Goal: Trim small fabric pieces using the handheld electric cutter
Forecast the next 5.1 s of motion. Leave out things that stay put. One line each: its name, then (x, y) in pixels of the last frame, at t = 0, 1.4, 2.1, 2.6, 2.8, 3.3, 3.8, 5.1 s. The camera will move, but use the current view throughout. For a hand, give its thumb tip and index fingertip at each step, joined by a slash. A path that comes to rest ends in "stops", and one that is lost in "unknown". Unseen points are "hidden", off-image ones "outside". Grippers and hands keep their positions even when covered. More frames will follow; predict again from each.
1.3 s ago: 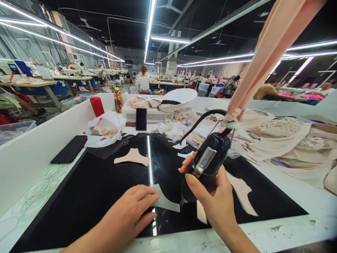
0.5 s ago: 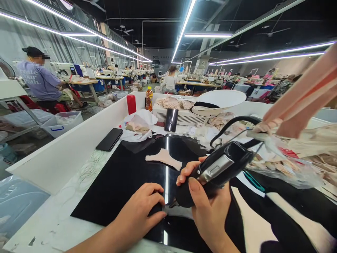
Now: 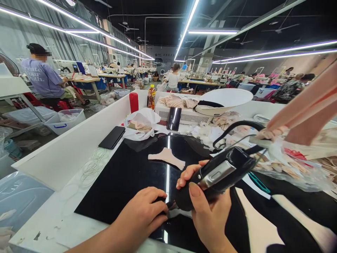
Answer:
black handheld electric cutter: (217, 176) (221, 179) (248, 175) (253, 171) (247, 170) (237, 168) (235, 173) (257, 177)
small sheer fabric piece: (176, 212) (173, 210) (189, 208) (191, 207) (189, 206) (189, 207) (189, 209) (186, 205)
left hand: (163, 216)/(167, 215) (158, 219)/(164, 213) (162, 223)/(171, 218) (181, 211)/(193, 194) (182, 221)/(192, 195) (179, 233)/(191, 195) (179, 235)/(191, 195) (180, 225)/(181, 208)
right hand: (189, 180)/(200, 169) (192, 181)/(203, 169) (211, 172)/(224, 163) (219, 167)/(236, 159) (215, 167)/(231, 158) (209, 166)/(221, 158) (207, 171)/(217, 163) (222, 172)/(234, 164)

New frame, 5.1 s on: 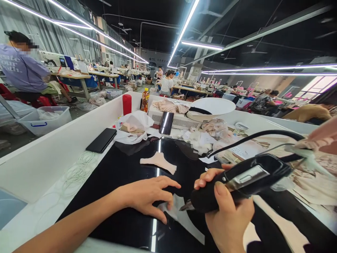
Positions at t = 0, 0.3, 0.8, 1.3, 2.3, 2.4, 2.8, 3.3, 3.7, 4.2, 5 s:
black handheld electric cutter: (242, 181) (249, 183) (231, 180) (231, 181) (238, 184) (238, 184) (238, 185) (237, 191) (241, 199) (252, 212) (274, 206)
small sheer fabric piece: (177, 210) (172, 208) (170, 207) (170, 210) (175, 204) (175, 203) (175, 203) (175, 204) (175, 206) (175, 208) (181, 208)
left hand: (171, 232)/(172, 214) (163, 206)/(160, 206) (171, 234)/(179, 204) (171, 246)/(182, 208) (171, 237)/(181, 209) (171, 237)/(182, 210) (170, 237)/(183, 210) (170, 240)/(185, 211) (171, 243)/(185, 212) (172, 249)/(187, 213) (170, 224)/(178, 223)
right hand: (212, 177)/(222, 170) (219, 178)/(231, 172) (207, 176)/(217, 169) (204, 177)/(217, 171) (210, 182)/(222, 175) (211, 182)/(223, 175) (210, 181)/(222, 174) (209, 188)/(219, 178) (209, 196)/(218, 184) (218, 212)/(224, 193) (237, 199)/(247, 188)

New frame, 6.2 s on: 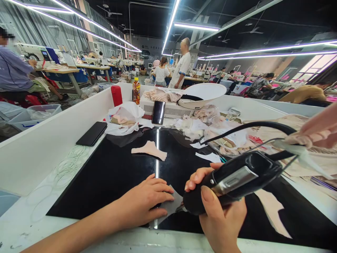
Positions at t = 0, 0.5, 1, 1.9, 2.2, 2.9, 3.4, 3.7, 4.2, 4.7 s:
black handheld electric cutter: (233, 181) (233, 177) (231, 181) (226, 192) (254, 175) (248, 173) (256, 172) (263, 173) (265, 172) (264, 154)
small sheer fabric piece: (173, 203) (174, 199) (175, 197) (172, 199) (176, 197) (177, 195) (178, 196) (179, 195) (173, 196) (171, 194)
left hand: (165, 217)/(176, 204) (163, 233)/(178, 210) (165, 232)/(181, 209) (164, 231)/(181, 210) (172, 229)/(179, 207) (171, 223)/(183, 205) (170, 219)/(183, 204) (169, 219)/(183, 205) (165, 193)/(172, 184) (166, 186)/(167, 187)
right hand: (201, 182)/(212, 168) (204, 173)/(215, 164) (200, 179)/(211, 167) (197, 189)/(204, 174) (220, 170)/(233, 163) (216, 169)/(228, 163) (223, 167)/(235, 162) (228, 167)/(241, 162) (225, 165)/(234, 164) (213, 193)/(212, 185)

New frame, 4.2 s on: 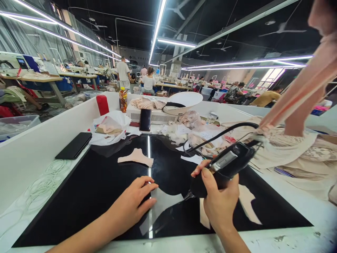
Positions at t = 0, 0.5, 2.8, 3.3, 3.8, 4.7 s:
black handheld electric cutter: (224, 167) (215, 151) stops
left hand: (153, 200)/(160, 190) (154, 193)/(155, 194) (179, 210)/(184, 203) unknown
right hand: (201, 165)/(209, 164) (193, 192)/(191, 185) unknown

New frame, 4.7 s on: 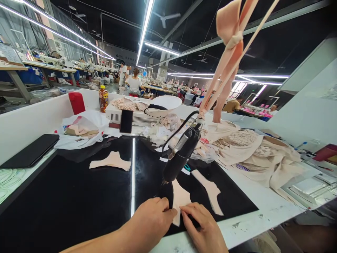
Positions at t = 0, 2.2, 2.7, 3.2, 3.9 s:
small sheer fabric piece: hidden (138, 229) (137, 221) (131, 252) (130, 208)
left hand: (164, 217)/(170, 218) (142, 215)/(138, 215) (131, 210)/(128, 210) (145, 228)/(139, 227) (127, 200)/(131, 202)

